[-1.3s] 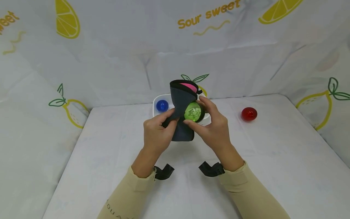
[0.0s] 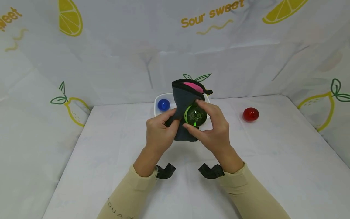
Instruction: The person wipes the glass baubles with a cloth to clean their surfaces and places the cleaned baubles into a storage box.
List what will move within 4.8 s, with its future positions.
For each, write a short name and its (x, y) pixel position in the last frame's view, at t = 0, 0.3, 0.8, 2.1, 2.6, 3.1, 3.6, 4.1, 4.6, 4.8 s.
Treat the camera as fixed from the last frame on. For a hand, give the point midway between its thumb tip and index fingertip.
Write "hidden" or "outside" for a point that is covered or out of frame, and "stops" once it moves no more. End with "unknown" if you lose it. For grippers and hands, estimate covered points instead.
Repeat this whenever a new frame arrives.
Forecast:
green glass bauble: (195, 116) (199, 111) (194, 113) (194, 112) (194, 111) (191, 113) (190, 112) (197, 107) stops
right hand: (196, 114) (200, 110) (196, 113) (196, 112) (197, 110) (194, 113) (194, 111) (203, 107) stops

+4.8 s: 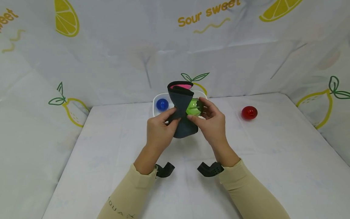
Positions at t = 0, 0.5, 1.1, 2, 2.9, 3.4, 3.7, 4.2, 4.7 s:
green glass bauble: (195, 108) (191, 114) (189, 111) (191, 113) (192, 110) (192, 115) (189, 117) (193, 107) (193, 109)
dark gray cloth with pink lining: (180, 109) (180, 107) (176, 107) (179, 109) (178, 110) (180, 110) (179, 112) (181, 118) (180, 116)
right hand: (198, 106) (195, 111) (192, 113) (195, 112) (195, 110) (197, 111) (195, 113) (198, 108) (199, 110)

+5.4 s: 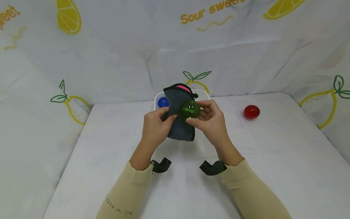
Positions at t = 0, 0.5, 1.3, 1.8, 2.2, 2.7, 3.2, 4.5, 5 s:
green glass bauble: (191, 110) (199, 106) (200, 109) (192, 107) (184, 111) (181, 109) (176, 107) (186, 101) (186, 101)
dark gray cloth with pink lining: (178, 113) (163, 103) (138, 115) (142, 119) stops
left hand: (179, 113) (159, 103) (135, 112) (140, 117) stops
right hand: (196, 111) (205, 107) (205, 110) (197, 107) (188, 109) (188, 106) (181, 107) (246, 98) (261, 110)

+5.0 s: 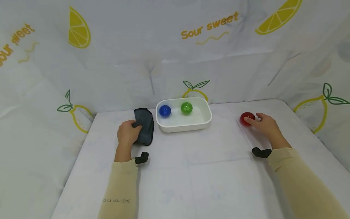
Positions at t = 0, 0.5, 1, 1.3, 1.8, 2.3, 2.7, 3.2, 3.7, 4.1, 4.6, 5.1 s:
red glass bauble: (247, 119) (243, 120) (229, 112) (212, 112) (193, 117) (193, 121) (193, 122) (191, 121) (193, 119) (193, 120) (195, 118) (196, 119)
dark gray cloth with pink lining: (144, 126) (144, 126) (141, 124) (136, 112) (166, 112) (180, 118) (182, 117) (179, 119) (181, 117) (182, 119) stops
left hand: (141, 124) (141, 124) (137, 120) (132, 110) (163, 110) (184, 119) (185, 120) (181, 120) (183, 120) (183, 120) (185, 120) (186, 120)
right hand: (257, 116) (249, 122) (233, 112) (214, 112) (195, 118) (194, 121) (196, 123) (193, 122) (196, 120) stops

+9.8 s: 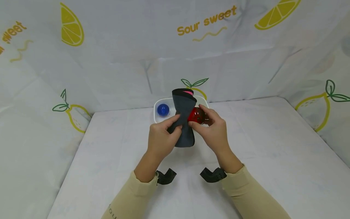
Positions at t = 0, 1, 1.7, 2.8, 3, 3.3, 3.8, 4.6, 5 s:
red glass bauble: (197, 116) (196, 115) (190, 117) (192, 126) (191, 125) (189, 128) (191, 120) (190, 115) (186, 120)
left hand: (184, 120) (183, 119) (180, 117) (183, 118) (182, 117) (180, 116) (180, 116) (179, 114) (177, 113)
right hand: (198, 113) (204, 112) (192, 118) (195, 122) (196, 119) (193, 123) (194, 118) (194, 115) (192, 118)

